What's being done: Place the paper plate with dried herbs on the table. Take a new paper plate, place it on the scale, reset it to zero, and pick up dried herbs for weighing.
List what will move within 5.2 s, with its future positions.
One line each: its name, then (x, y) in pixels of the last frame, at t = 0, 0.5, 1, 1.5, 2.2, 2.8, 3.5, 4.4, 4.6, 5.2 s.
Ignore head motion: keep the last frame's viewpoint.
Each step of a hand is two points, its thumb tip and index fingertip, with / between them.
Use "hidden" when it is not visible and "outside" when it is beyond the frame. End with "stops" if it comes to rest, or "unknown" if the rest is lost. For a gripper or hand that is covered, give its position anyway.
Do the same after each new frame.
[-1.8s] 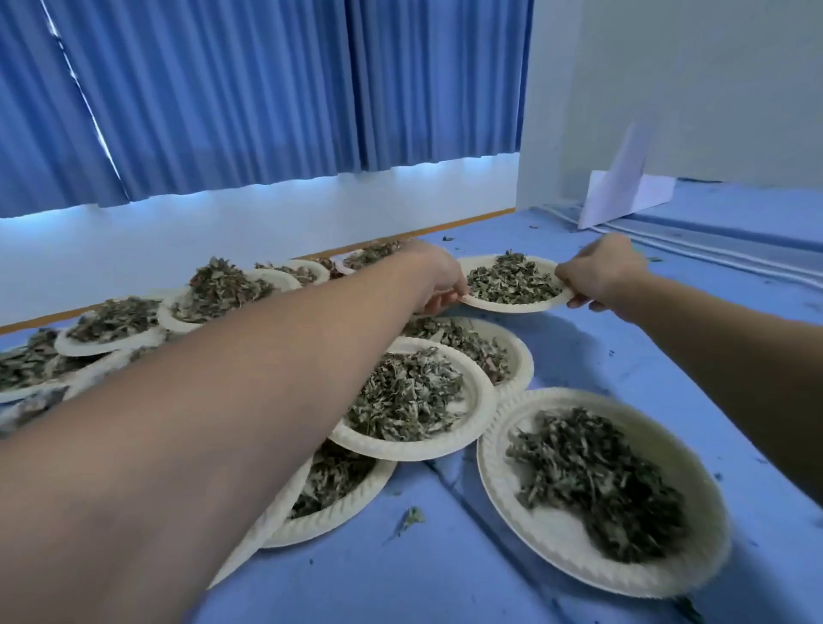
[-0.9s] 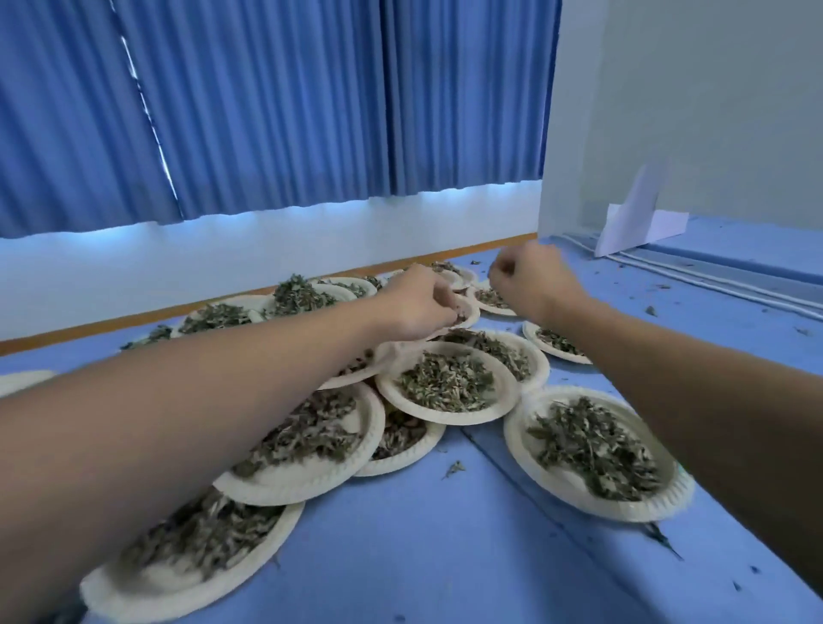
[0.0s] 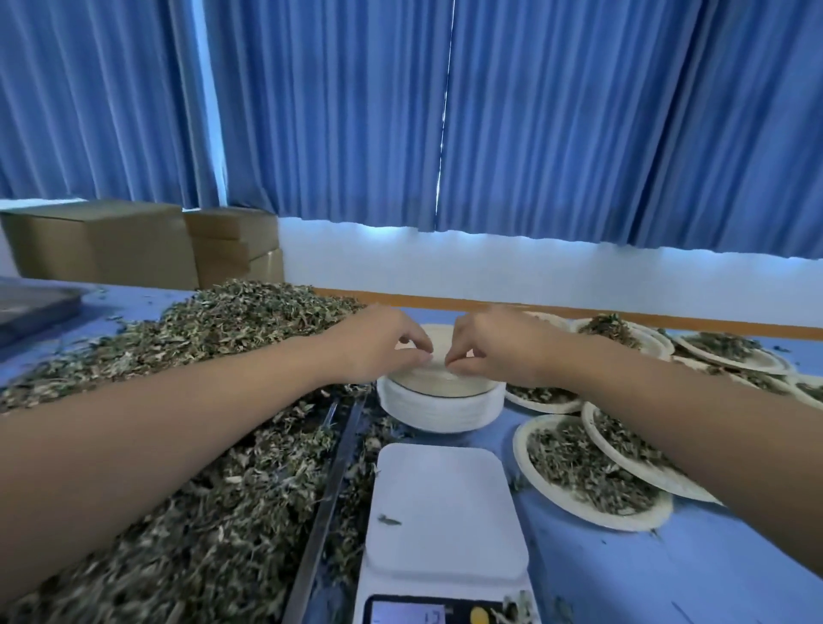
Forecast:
beige paper plate: (438, 354) (440, 353) (441, 350) (449, 464) (439, 494) stops
handful of dried herbs: hidden hidden hidden hidden hidden (337, 411) (308, 408) (360, 376) (430, 428) (436, 494)
left hand: (429, 354)/(430, 354) (436, 373)/(439, 380) (430, 342)/(426, 348) (407, 515)/(430, 494) (325, 375)/(331, 332) (317, 430)/(352, 394) (307, 427)/(335, 397) (370, 384)/(378, 363) (445, 437)/(454, 410) (317, 448)/(310, 421)
right hand: (455, 363)/(456, 376) (441, 374)/(453, 380) (469, 342)/(481, 343) (551, 419)/(556, 451) (538, 510)/(568, 549) (529, 520)/(561, 545) (530, 522)/(564, 547) (527, 526)/(560, 551) stops

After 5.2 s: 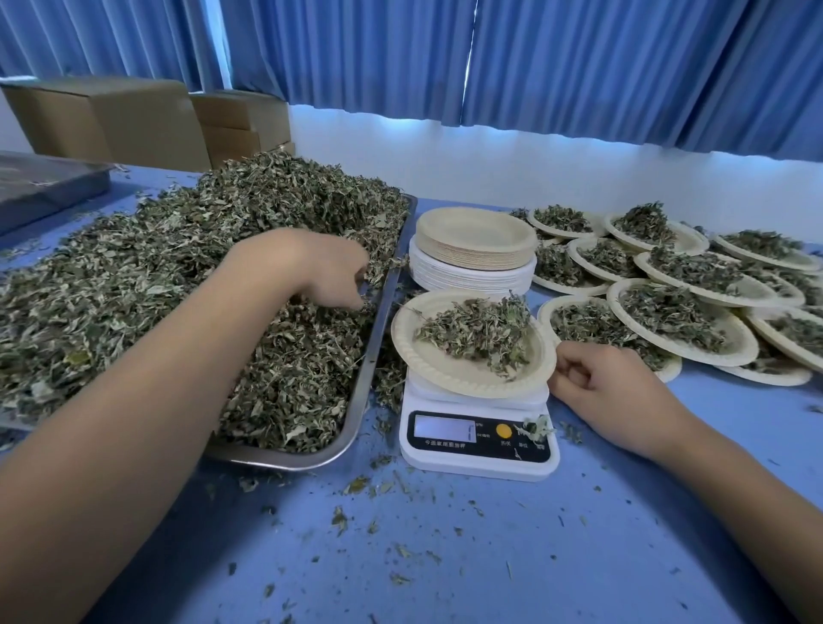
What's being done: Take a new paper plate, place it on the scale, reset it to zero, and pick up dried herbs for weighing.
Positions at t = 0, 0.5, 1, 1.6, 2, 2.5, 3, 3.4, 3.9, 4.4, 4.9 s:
beige paper plate: (473, 342) (473, 342) (473, 342) (473, 342) (473, 342) (473, 342) (473, 342) (473, 342) (473, 342) (484, 346) (701, 340)
handful of dried herbs: (478, 332) (478, 332) (478, 332) (478, 332) (478, 332) (478, 332) (478, 332) (478, 332) (478, 332) (487, 338) (710, 334)
pinch of dried herbs: hidden hidden hidden (488, 281) (460, 236) (430, 220) hidden hidden hidden hidden hidden
left hand: (362, 304)/(352, 284) (339, 334)/(337, 311) (487, 272)/(492, 248) (487, 285)/(505, 282) (483, 230)/(473, 252) (452, 220)/(444, 244) (367, 208)/(330, 241) (360, 255)/(322, 282) (376, 264)/(372, 263) (436, 314)/(411, 309) (629, 307)/(625, 289)
right hand: (544, 377)/(576, 394) (547, 377)/(575, 393) (554, 366)/(572, 390) (549, 366)/(573, 390) (546, 367)/(572, 389) (547, 368)/(571, 388) (548, 369)/(569, 388) (547, 369)/(569, 388) (555, 354)/(573, 388) (553, 339)/(565, 366) (777, 362)/(776, 376)

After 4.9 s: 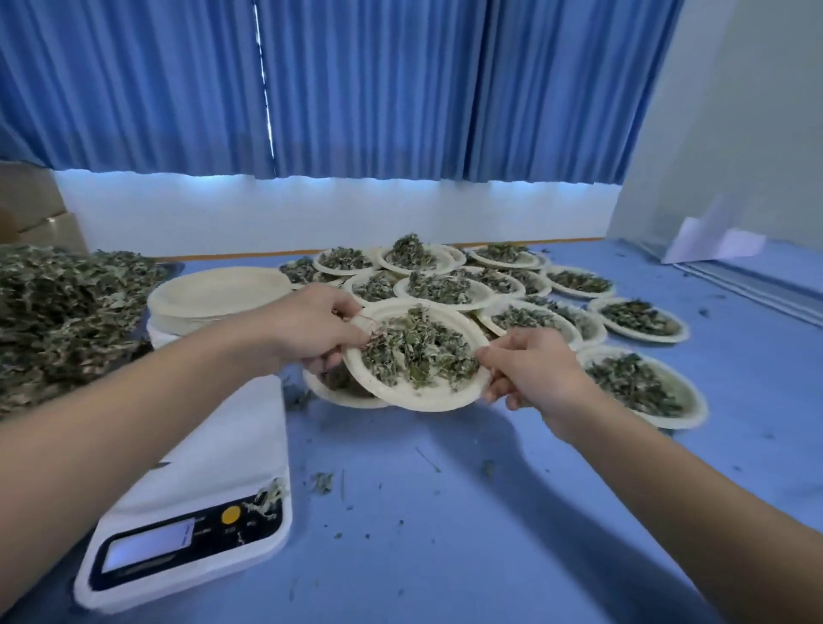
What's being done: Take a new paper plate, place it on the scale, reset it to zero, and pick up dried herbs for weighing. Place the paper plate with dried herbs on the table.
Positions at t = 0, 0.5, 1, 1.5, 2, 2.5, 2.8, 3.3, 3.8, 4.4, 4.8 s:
beige paper plate: (418, 354) (665, 354) (753, 375) (776, 381) hidden hidden hidden hidden hidden hidden hidden
beige paper plate: (219, 292) (219, 292) (219, 292) (219, 292) (219, 292) (231, 291) (229, 293) (222, 293) (215, 293) (208, 288) (185, 368)
handful of dried herbs: (417, 349) (662, 350) (747, 372) hidden hidden hidden hidden hidden hidden hidden hidden
left hand: (364, 338)/(363, 321) (602, 341)/(595, 322) (666, 335)/(653, 328) (655, 322)/(656, 328) (321, 255)/(331, 273) (199, 313)/(217, 317) (200, 314)/(217, 313) (197, 313)/(218, 309) (196, 316)/(217, 313) (188, 301)/(189, 309) (158, 417)/(184, 400)
right hand: (480, 355)/(486, 365) (721, 371)/(725, 377) (807, 398)/(809, 406) (718, 332)/(708, 348) (337, 274)/(336, 288) (214, 311)/(216, 320) (209, 308)/(216, 318) (206, 310)/(228, 317) (197, 306)/(232, 312) (235, 289)/(243, 290) (226, 307)/(252, 329)

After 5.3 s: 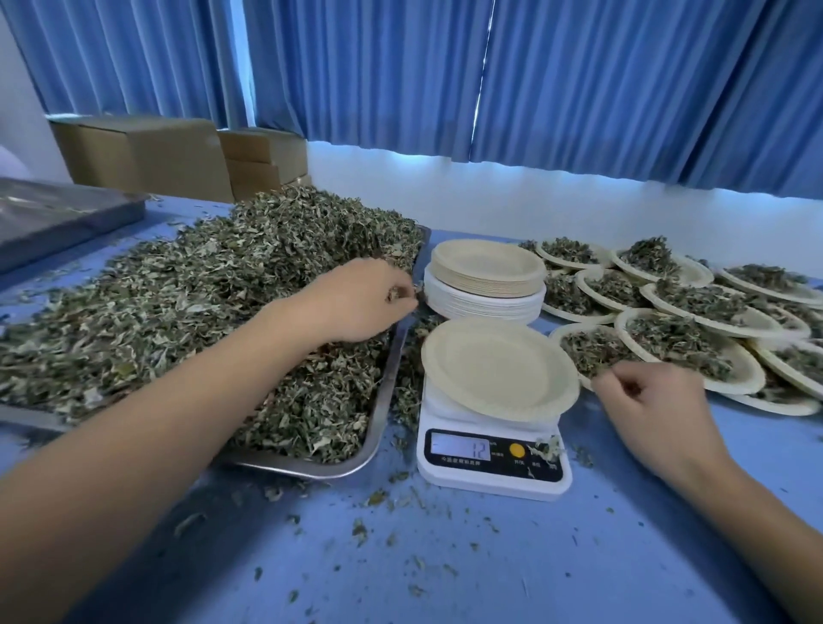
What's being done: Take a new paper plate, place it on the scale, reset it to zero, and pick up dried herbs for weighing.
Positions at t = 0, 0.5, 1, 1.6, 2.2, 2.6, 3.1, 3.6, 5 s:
beige paper plate: (499, 368) (499, 368) (499, 368) (499, 368) (499, 368) (499, 368) (499, 368) (499, 368) outside
handful of dried herbs: hidden hidden (376, 281) (412, 252) (510, 360) (496, 355) (496, 355) (496, 355) outside
left hand: (415, 297)/(409, 303) (371, 349)/(368, 340) (392, 287)/(387, 268) (434, 235)/(426, 231) (534, 372)/(529, 354) (457, 282)/(440, 292) (358, 353)/(357, 353) (452, 318)/(434, 327) (808, 331)/(789, 318)
right hand: (604, 376)/(631, 411) (578, 402)/(614, 432) (580, 404)/(617, 430) (576, 400)/(616, 429) (579, 400)/(617, 430) (577, 399)/(612, 431) (584, 403)/(612, 431) (598, 366)/(600, 415) outside

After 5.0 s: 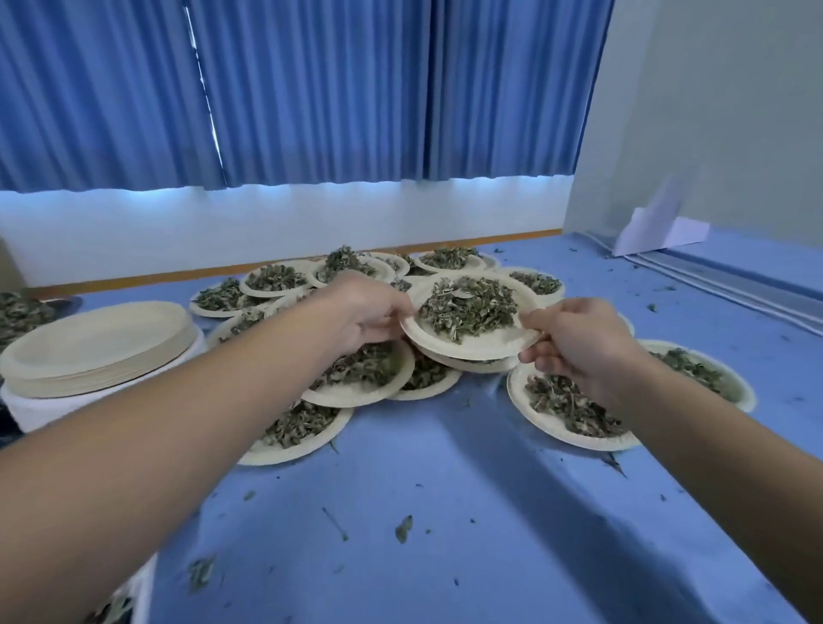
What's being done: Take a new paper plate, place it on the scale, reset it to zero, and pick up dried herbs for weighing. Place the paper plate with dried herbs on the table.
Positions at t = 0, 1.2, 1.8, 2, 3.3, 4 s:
beige paper plate: (471, 315) (503, 290) hidden hidden hidden hidden
beige paper plate: (98, 340) (98, 340) (98, 340) (98, 340) (76, 344) (60, 339)
handful of dried herbs: (468, 306) (500, 288) hidden hidden hidden hidden
left hand: (415, 318)/(408, 307) (434, 273)/(430, 265) (33, 287)/(43, 282) (2, 315)/(29, 312) (51, 370)/(73, 366) (24, 340)/(45, 341)
right hand: (520, 316)/(530, 323) (510, 263)/(509, 273) (43, 307)/(38, 331) (29, 325)/(24, 354) (46, 374)/(70, 382) (71, 328)/(83, 327)

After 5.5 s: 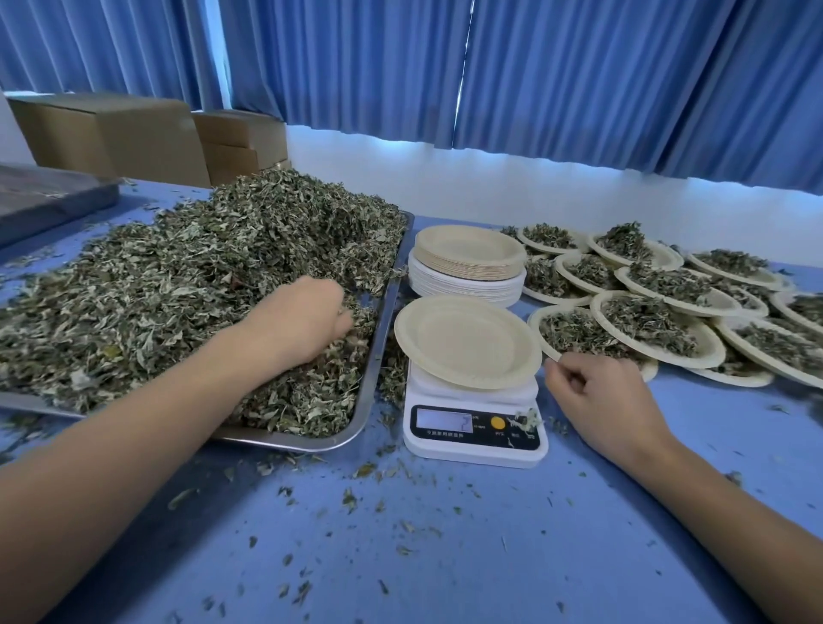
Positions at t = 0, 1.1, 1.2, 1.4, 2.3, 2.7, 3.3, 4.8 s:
beige paper plate: (467, 341) (467, 341) (467, 341) (467, 341) (467, 341) (466, 342) (614, 295) hidden
handful of dried herbs: (350, 322) (475, 342) (467, 334) (467, 334) (467, 334) (462, 332) (609, 300) hidden
left hand: (349, 311)/(327, 330) (510, 298)/(469, 312) (500, 295)/(458, 314) (421, 264)/(401, 290) (352, 320)/(367, 314) (405, 300)/(388, 317) (552, 276)/(546, 281) (646, 216)/(649, 221)
right hand: (551, 363)/(585, 399) (547, 365)/(587, 398) (547, 365)/(587, 399) (546, 366)/(586, 399) (547, 360)/(583, 397) (539, 343)/(545, 386) (670, 304)/(683, 318) (684, 213)/(676, 220)

